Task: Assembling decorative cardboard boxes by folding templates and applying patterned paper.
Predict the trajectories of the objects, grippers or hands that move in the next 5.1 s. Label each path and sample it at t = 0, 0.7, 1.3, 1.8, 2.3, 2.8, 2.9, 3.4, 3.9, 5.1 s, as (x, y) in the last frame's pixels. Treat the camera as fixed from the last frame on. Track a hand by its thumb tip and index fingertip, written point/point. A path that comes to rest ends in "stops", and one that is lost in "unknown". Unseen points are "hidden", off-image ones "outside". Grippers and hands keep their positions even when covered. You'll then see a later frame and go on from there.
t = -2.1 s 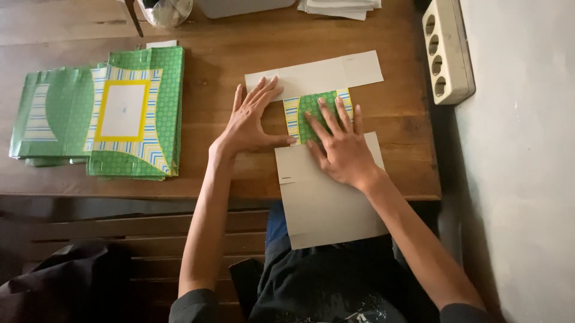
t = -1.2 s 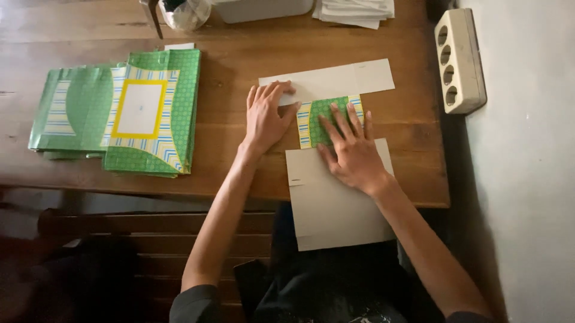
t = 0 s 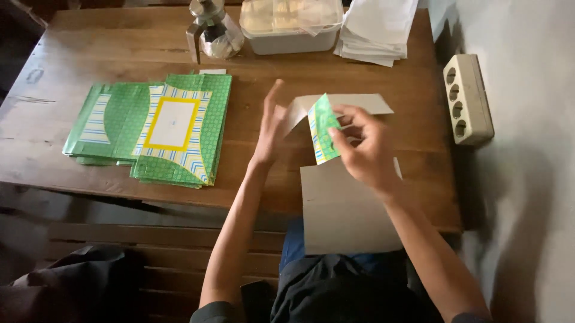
green patterned cardboard box template: (343, 163) (351, 161) (349, 180) (361, 180) (356, 181) (353, 182) stops
left hand: (284, 109)/(282, 83) (276, 114)/(306, 112) (304, 150)/(279, 123) (384, 185)/(352, 139) (388, 194)/(370, 148) (385, 201)/(363, 152) (384, 204)/(365, 150) (387, 199)/(370, 147) (384, 205)/(366, 151) (382, 203)/(365, 151)
right hand: (331, 130)/(333, 108) (414, 125)/(412, 106) (404, 156)/(417, 137) (385, 164)/(397, 131) (373, 170)/(367, 149) (379, 164)/(387, 133) (378, 159)/(391, 126) (379, 134)/(394, 107) (380, 165)/(402, 138) (381, 151)/(399, 126)

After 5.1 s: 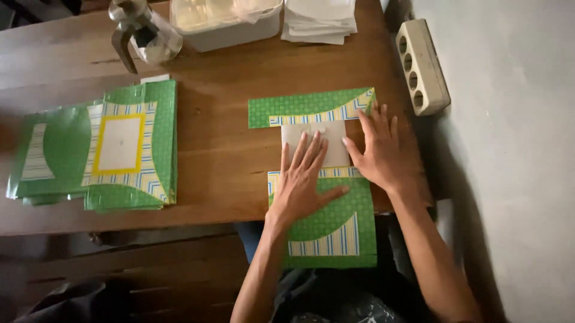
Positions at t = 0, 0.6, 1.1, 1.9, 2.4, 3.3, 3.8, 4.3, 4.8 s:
left hand: (350, 194)/(327, 143) (352, 193)/(328, 142) (333, 176)/(304, 129) (289, 156)/(286, 149) (284, 128)/(277, 124) (291, 172)/(274, 140) (286, 155)/(270, 121) (284, 135)/(268, 104) (287, 159)/(268, 129)
right hand: (344, 140)/(359, 111) (344, 147)/(359, 119) (323, 164)/(313, 128) (305, 160)/(302, 139) stops

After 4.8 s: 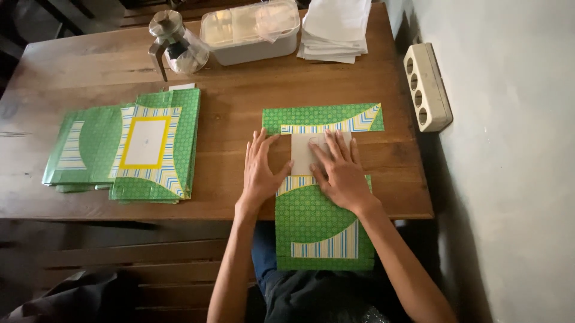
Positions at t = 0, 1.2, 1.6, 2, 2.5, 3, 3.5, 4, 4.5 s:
green patterned cardboard box template: (323, 181) (323, 181) (323, 181) (324, 182) (323, 182) (324, 182) (323, 177) (165, 96) (294, 162)
left hand: (294, 165)/(278, 136) (295, 136)/(273, 109) (297, 157)/(278, 127) (297, 172)/(280, 142) (294, 145)/(281, 120) (307, 163)/(291, 140) (288, 162)/(287, 160) (121, 92)/(103, 103) (335, 201)/(336, 186)
right hand: (309, 166)/(309, 146) (310, 165)/(309, 145) (309, 166)/(309, 146) (310, 166)/(310, 146) (311, 164)/(315, 140) (367, 150)/(369, 126) (379, 160)/(379, 149) (373, 155)/(365, 148) (392, 144)/(378, 139)

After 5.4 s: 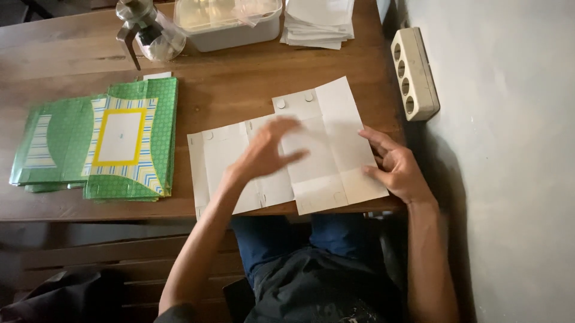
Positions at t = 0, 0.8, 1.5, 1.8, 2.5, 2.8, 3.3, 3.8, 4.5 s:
left hand: (305, 157)/(303, 127) (296, 142)/(291, 106) (320, 163)/(306, 139) (322, 179)/(308, 141) (326, 207)/(325, 175) (311, 161)/(299, 137) (313, 162)/(303, 150) (312, 161)/(304, 149) (318, 167)/(331, 186)
right hand: (361, 171)/(361, 132) (362, 165)/(342, 145) (344, 158)/(335, 139) (295, 142)/(292, 129) (330, 129)/(322, 116) (359, 127)/(358, 124) (325, 168)/(343, 163) (307, 177)/(332, 158) (366, 153)/(368, 143)

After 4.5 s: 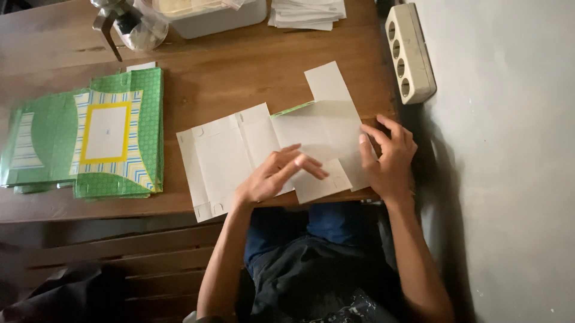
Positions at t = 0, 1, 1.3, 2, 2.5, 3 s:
green patterned cardboard box template: (280, 148) (277, 148) (278, 148) (260, 155) stops
left hand: (308, 155)/(323, 175) (321, 183)/(306, 122) (318, 184)/(308, 125) (291, 148)/(285, 106) (315, 167)/(303, 121) (315, 165)/(304, 121)
right hand: (360, 138)/(362, 128) (373, 188)/(381, 170) (374, 186)/(377, 172) (308, 210)/(310, 187) (335, 182)/(340, 176) (323, 150)/(345, 144)

